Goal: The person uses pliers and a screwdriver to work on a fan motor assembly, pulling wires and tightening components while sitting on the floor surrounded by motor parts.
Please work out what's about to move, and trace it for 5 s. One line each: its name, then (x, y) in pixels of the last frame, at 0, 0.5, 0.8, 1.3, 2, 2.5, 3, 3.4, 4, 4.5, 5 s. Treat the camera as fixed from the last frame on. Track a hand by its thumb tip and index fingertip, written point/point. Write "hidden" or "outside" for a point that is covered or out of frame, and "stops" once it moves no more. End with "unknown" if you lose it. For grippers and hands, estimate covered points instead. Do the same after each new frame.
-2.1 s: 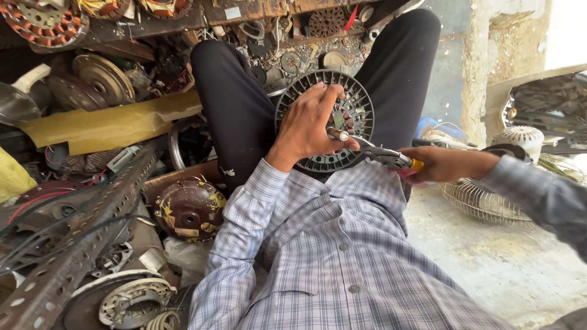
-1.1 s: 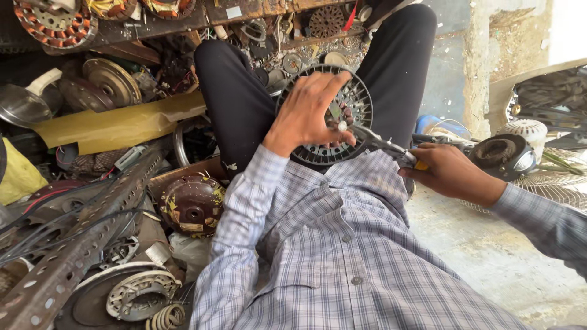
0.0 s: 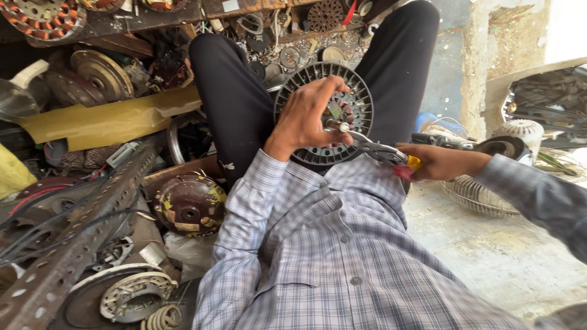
large pliers with yellow and red handles: (393, 158) (396, 149) (396, 151) (395, 148) (391, 151) (390, 151) (390, 146) (418, 153) (390, 144) (393, 152) (395, 150)
left hand: (350, 142)/(341, 90) (357, 142)/(341, 89) (354, 143)/(340, 91) (356, 139)/(337, 88) (346, 141)/(340, 85) (346, 148)/(340, 96) (348, 143)/(340, 96) (352, 129)/(332, 79) (351, 140)/(339, 90) (354, 143)/(338, 94) (355, 141)/(336, 99)
right hand: (411, 182)/(390, 156) (392, 171)/(405, 160) (394, 170)/(401, 163) (391, 165)/(399, 157) (394, 167)/(408, 167) (397, 170)/(388, 156) (390, 161)/(395, 154) (410, 171)/(417, 170) (389, 158)/(392, 149) (414, 170)/(392, 149) (394, 171)/(408, 165)

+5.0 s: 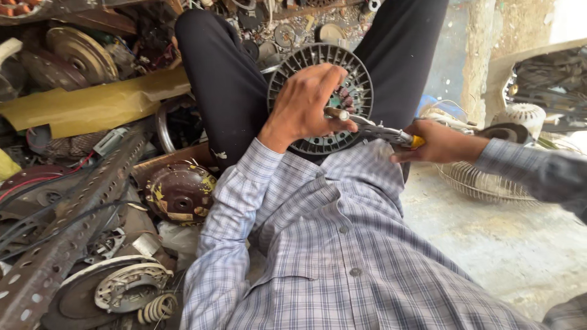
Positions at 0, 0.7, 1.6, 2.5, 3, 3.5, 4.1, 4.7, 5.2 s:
large pliers with yellow and red handles: (396, 138) (397, 151) (388, 135) (394, 147) (391, 139) (387, 144) (393, 143) (392, 141) (405, 152)
left hand: (356, 129)/(336, 84) (351, 125)/(342, 56) (357, 129)/(336, 83) (357, 126)/(337, 55) (351, 126)/(337, 62) (288, 109)/(312, 51) (343, 131)/(338, 60) (353, 135)/(341, 77) (342, 117)/(328, 67)
right hand: (395, 160)/(408, 153) (399, 171)/(416, 167) (390, 161)/(397, 146) (396, 168)/(401, 161) (395, 158)/(402, 154) (400, 164)/(383, 142) (414, 168)/(393, 150) (387, 163)/(403, 150) (400, 171)/(401, 166)

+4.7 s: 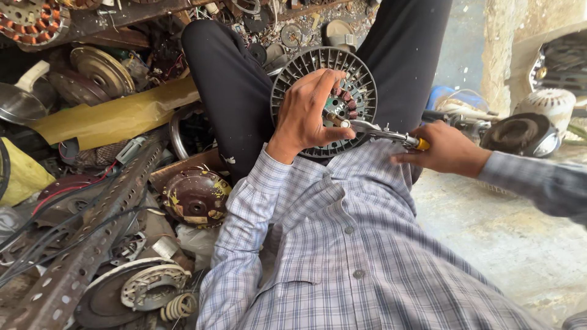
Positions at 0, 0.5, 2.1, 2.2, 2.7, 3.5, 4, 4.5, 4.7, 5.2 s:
round fan motor assembly with shaft: (324, 102) (319, 99) (323, 100) (323, 99) (324, 86) (318, 97) (313, 104) (310, 102) (312, 103) (310, 107)
large pliers with yellow and red handles: (400, 138) (413, 150) outside outside outside hidden hidden hidden hidden hidden
pliers with dark teal handles: hidden hidden hidden hidden hidden (385, 134) (376, 116) (374, 119) (375, 126) (376, 109)
left hand: (352, 135)/(341, 77) (340, 117)/(328, 68) (354, 129)/(344, 128) (343, 126)/(339, 129) (358, 107)/(335, 114) (342, 118)/(328, 64) (341, 121)/(323, 69) (342, 123)/(324, 73) (344, 123)/(325, 73) (347, 117)/(323, 78)
right hand: (396, 161)/(413, 147) (409, 168)/(411, 164) outside outside outside (403, 162)/(399, 151) (390, 142)/(391, 122) (391, 137)/(394, 120) (391, 143)/(393, 131) (384, 118)/(387, 103)

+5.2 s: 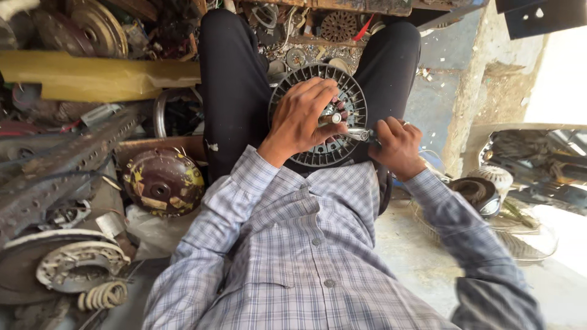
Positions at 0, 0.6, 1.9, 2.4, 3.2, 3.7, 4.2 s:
pliers with dark teal handles: (369, 136) (371, 151) (374, 142) (364, 155) (367, 151) (369, 147) (376, 160)
left hand: (352, 131)/(335, 93) (348, 139)/(334, 79) (355, 137)/(332, 82) (351, 140)/(345, 80) (356, 133)/(340, 80) (359, 132)/(338, 77) (354, 129)/(343, 62)
right hand: (373, 145)/(380, 133) (383, 175)/(387, 153) (378, 154)/(383, 138) (372, 177)/(370, 156) (376, 168)/(385, 150) (373, 166)/(380, 152) (379, 186)/(377, 163)

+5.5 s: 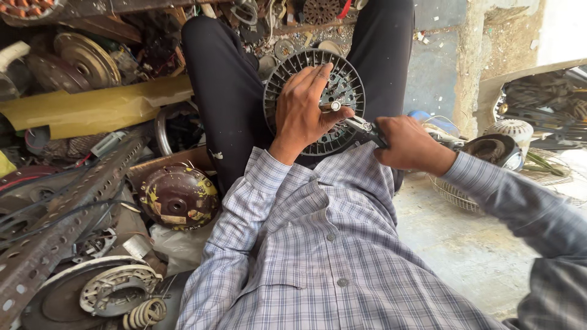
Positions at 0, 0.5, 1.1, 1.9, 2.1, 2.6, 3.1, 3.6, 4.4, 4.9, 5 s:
pliers with dark teal handles: (372, 131) (377, 144) (372, 125) (365, 127) (367, 132) (373, 142) (371, 123) (371, 126) (363, 133) (362, 142) (362, 143)
left hand: (352, 114)/(326, 63) (352, 119)/(318, 58) (355, 123)/(325, 72) (352, 116)/(325, 68) (353, 115)/(326, 69) (353, 115)/(321, 61) (356, 115)/(322, 72) (356, 111)/(319, 71) (355, 116)/(318, 72) (346, 118)/(323, 58) (346, 121)/(324, 58)
right hand: (380, 151)/(386, 140) (387, 164)/(382, 147) (380, 134)/(385, 120) (375, 146)/(385, 130) (376, 150)/(382, 141) (383, 166)/(380, 150) (376, 138)/(381, 120) (385, 146)/(391, 127) (372, 155)/(375, 145) (370, 166)/(369, 142) (372, 166)/(371, 149)

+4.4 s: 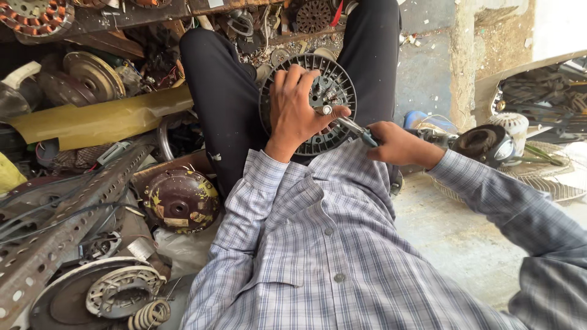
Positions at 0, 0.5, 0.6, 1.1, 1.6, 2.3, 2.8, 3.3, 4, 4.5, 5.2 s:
round fan motor assembly with shaft: (308, 105) (309, 105) (308, 108) (306, 112) (305, 117) (305, 104) (305, 100) (306, 98) (310, 105) stops
pliers with dark teal handles: (361, 133) (361, 141) (361, 143) (350, 134) (350, 125) (360, 126) (355, 122) (361, 124) (361, 126) (370, 123) (362, 129)
left hand: (350, 113)/(314, 74) (342, 115)/(318, 60) (342, 118)/(319, 60) (338, 123)/(320, 74) (339, 118)/(317, 80) (336, 113)/(311, 69) (338, 113)/(312, 67) (339, 116)/(315, 65) (342, 121)/(328, 69) (341, 117)/(321, 59) (340, 117)/(315, 62)
right hand: (372, 153)/(374, 144) (370, 165)/(368, 141) (372, 164)/(370, 148) (361, 157)/(357, 141) (367, 139)/(364, 116) (385, 148)/(385, 127) (372, 141)/(375, 120) (376, 146)/(371, 137) (373, 143)/(374, 124) (384, 146)/(388, 125) (375, 154)/(368, 140)

